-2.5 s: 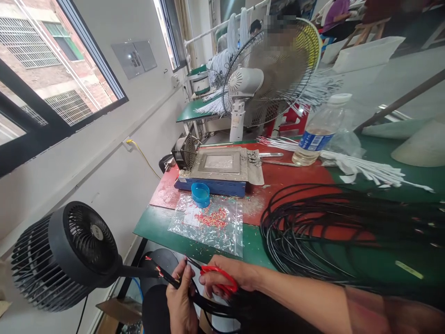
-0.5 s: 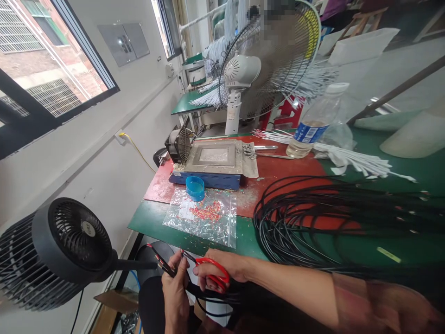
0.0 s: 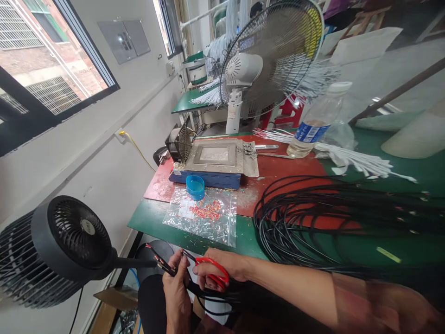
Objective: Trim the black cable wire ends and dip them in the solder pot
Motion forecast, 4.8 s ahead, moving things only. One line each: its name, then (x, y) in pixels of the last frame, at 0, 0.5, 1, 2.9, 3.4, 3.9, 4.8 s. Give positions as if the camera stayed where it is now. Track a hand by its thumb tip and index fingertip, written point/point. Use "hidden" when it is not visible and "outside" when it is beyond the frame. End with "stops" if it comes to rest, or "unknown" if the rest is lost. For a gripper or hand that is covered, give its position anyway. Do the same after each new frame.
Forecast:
red-handled scissors: (207, 265) (208, 266) (206, 269) (239, 244) (439, 193) (194, 246) (197, 258)
small bunch of black cables: (189, 285) (189, 286) (190, 285) hidden hidden (185, 296) (178, 283)
single black cable: hidden hidden hidden (222, 261) (273, 222) hidden hidden
right hand: (192, 271)/(204, 289) (193, 271)/(204, 289) (191, 273)/(199, 292) (223, 251)/(227, 249) (399, 181)/(406, 193) (183, 263)/(185, 261) (187, 271)/(201, 261)

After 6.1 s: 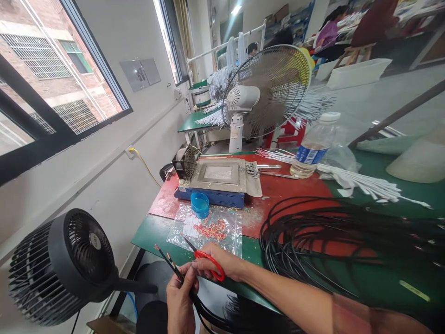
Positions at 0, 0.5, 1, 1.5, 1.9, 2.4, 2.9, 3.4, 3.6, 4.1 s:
small bunch of black cables: (193, 296) (197, 294) (198, 298) (197, 294) (197, 292) (198, 293) (200, 295) (201, 297) stops
left hand: (192, 267)/(195, 266) (188, 266)/(195, 278) (194, 269)/(200, 278) (189, 269)/(196, 270) (187, 267)/(194, 273) (191, 268)/(197, 270) (193, 272)/(198, 275) (192, 272)/(199, 275) (193, 273)/(199, 275) (196, 276)/(199, 276)

